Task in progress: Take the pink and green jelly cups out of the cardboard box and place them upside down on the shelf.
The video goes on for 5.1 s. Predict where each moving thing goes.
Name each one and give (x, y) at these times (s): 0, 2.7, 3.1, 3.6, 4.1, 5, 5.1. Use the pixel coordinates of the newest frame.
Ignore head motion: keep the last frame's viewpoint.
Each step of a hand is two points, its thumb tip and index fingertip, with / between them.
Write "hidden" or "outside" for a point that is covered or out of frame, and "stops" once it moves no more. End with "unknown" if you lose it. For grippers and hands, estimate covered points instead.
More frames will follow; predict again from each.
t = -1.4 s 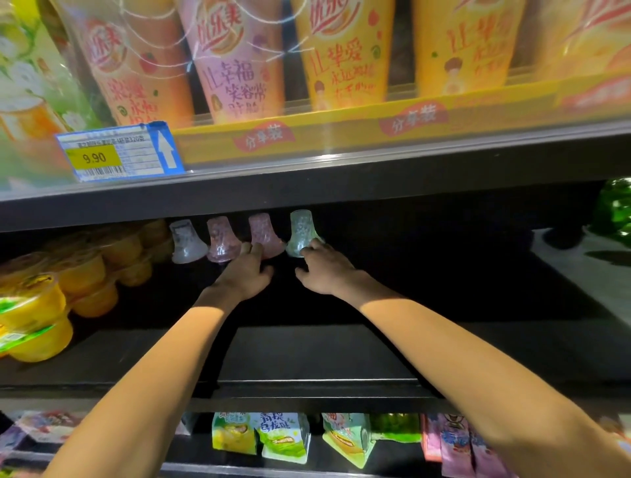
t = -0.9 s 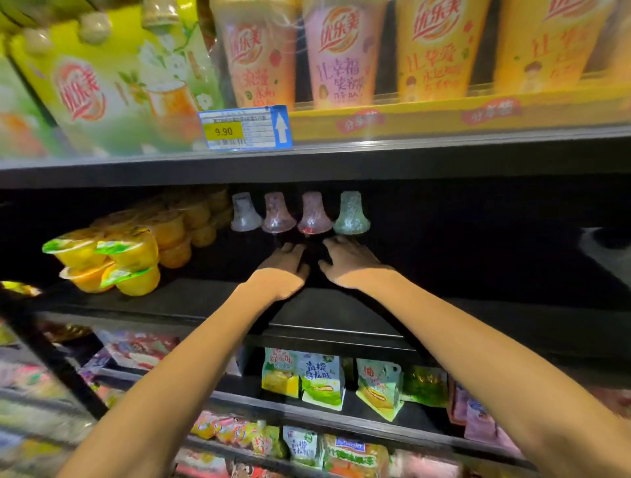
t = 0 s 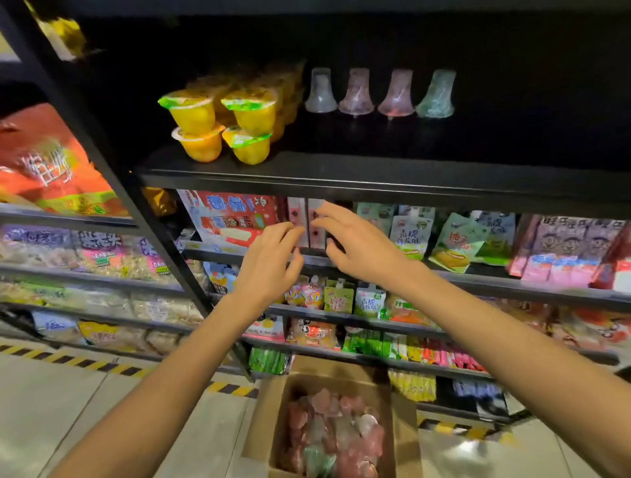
green jelly cup: hidden (315, 422) (305, 390) (264, 315) (249, 170) (450, 140) (469, 136)
green jelly cup: hidden (345, 409) (343, 376) (333, 302) (345, 159) (553, 138) (573, 133)
left hand: (296, 251)/(299, 229) (318, 427)/(309, 412) (310, 391)/(303, 376) (272, 311)/(267, 279) (269, 160)/(253, 126) (471, 131)/(472, 107) (490, 128)/(491, 104)
right hand: (330, 242)/(318, 221) (346, 416)/(341, 396) (342, 384)/(340, 361) (332, 311)/(327, 278) (343, 161)/(332, 103) (552, 138)/(565, 87) (574, 134)/(587, 87)

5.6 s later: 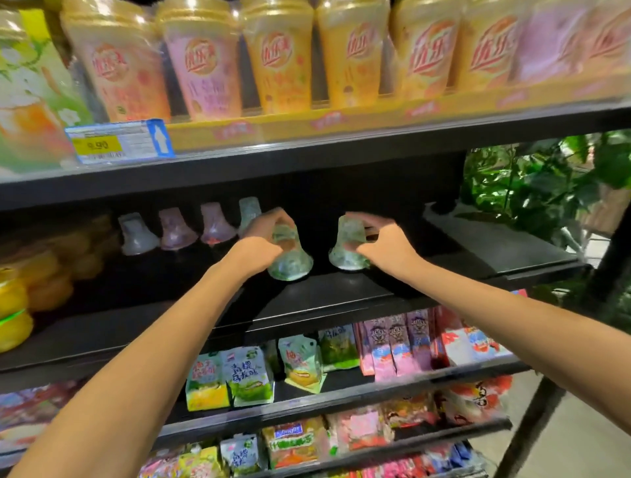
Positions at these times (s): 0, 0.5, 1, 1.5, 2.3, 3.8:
green jelly cup: (289, 253) (303, 241) (306, 238) (303, 234) (292, 213) (279, 216)
green jelly cup: (350, 243) (346, 235) (348, 233) (343, 228) (325, 211) (314, 210)
left hand: (290, 245)/(290, 227) (306, 237)/(306, 219) (308, 276)/(305, 266) (306, 268)/(298, 276) (299, 246)/(295, 235) (159, 299)/(150, 290)
right hand: (349, 250)/(347, 219) (341, 237)/(344, 206) (350, 262)/(349, 249) (343, 260)/(341, 245) (326, 239)/(328, 229) (180, 286)/(178, 269)

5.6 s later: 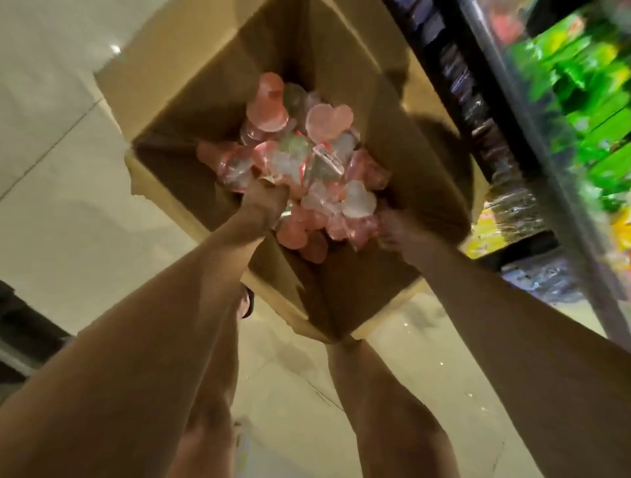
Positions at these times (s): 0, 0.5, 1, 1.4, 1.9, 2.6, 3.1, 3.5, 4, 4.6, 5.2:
white jelly cup: (287, 166) (276, 159) (264, 151) (204, 74) hidden hidden hidden hidden hidden hidden hidden
pink jelly cup: (362, 230) (363, 223) (365, 216) (379, 114) hidden hidden hidden hidden hidden hidden hidden
left hand: (287, 191)/(283, 196) (302, 147)/(306, 165) (293, 159)/(280, 165) (234, 104)/(214, 84) unknown

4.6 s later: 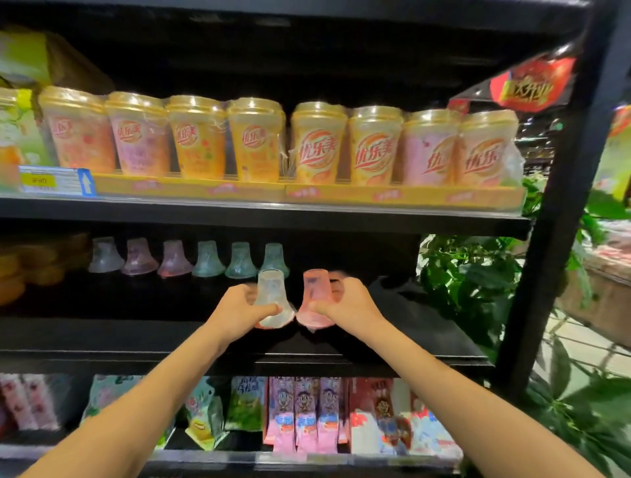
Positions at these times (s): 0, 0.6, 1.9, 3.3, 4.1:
white jelly cup: (272, 299) (297, 290) (297, 284) (303, 261) (294, 265)
pink jelly cup: (317, 299) (343, 294) (335, 288) (332, 263) (325, 266)
left hand: (278, 311)/(275, 300) (301, 302)/(299, 293) (302, 319)/(304, 301) (310, 291)/(310, 282) (253, 312)/(248, 300)
right hand: (313, 310)/(317, 291) (343, 294)/(350, 289) (344, 315)/(347, 318) (340, 288)/(334, 276) (280, 307)/(283, 295)

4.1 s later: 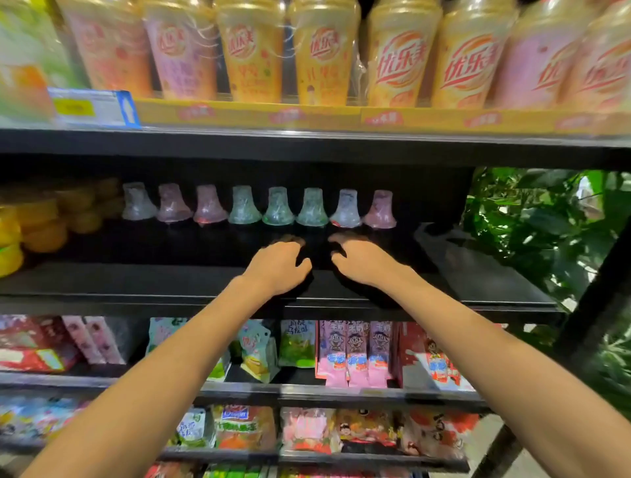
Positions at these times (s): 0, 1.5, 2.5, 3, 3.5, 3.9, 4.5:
left hand: (308, 258)/(299, 246) outside outside unknown
right hand: (334, 253)/(333, 241) outside outside unknown

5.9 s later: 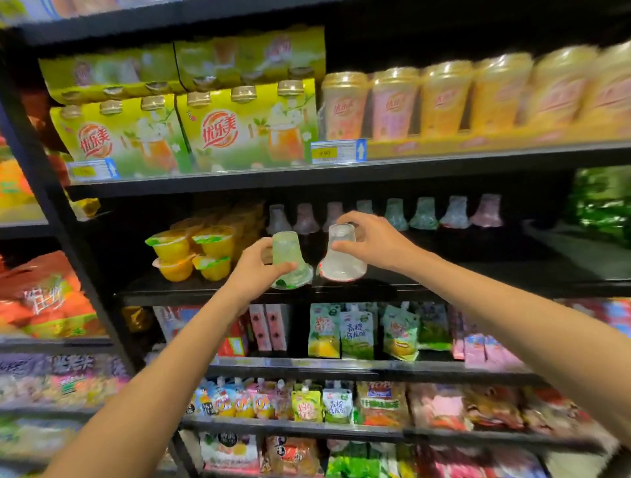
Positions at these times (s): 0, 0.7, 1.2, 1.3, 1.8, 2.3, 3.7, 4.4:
green jelly cup: (289, 260) (487, 241) (554, 233) (554, 231) (554, 218) (548, 221) (547, 213) (535, 205)
white jelly cup: (342, 253) (583, 239) outside outside (606, 218) (588, 221) (583, 215) (566, 205)
left hand: (297, 263)/(286, 243) (493, 250)/(475, 226) (562, 239)/(540, 216) (564, 236)/(541, 218) (563, 225)/(545, 208) (557, 226)/(539, 211) (564, 244)/(545, 233) (550, 230)/(535, 225)
right hand: (332, 243)/(336, 225) (560, 229)/(557, 205) (626, 228)/(625, 208) (623, 229)/(624, 210) (592, 215)/(596, 199) (579, 218)/(582, 200) (587, 237)/(576, 233) (577, 227)/(564, 225)

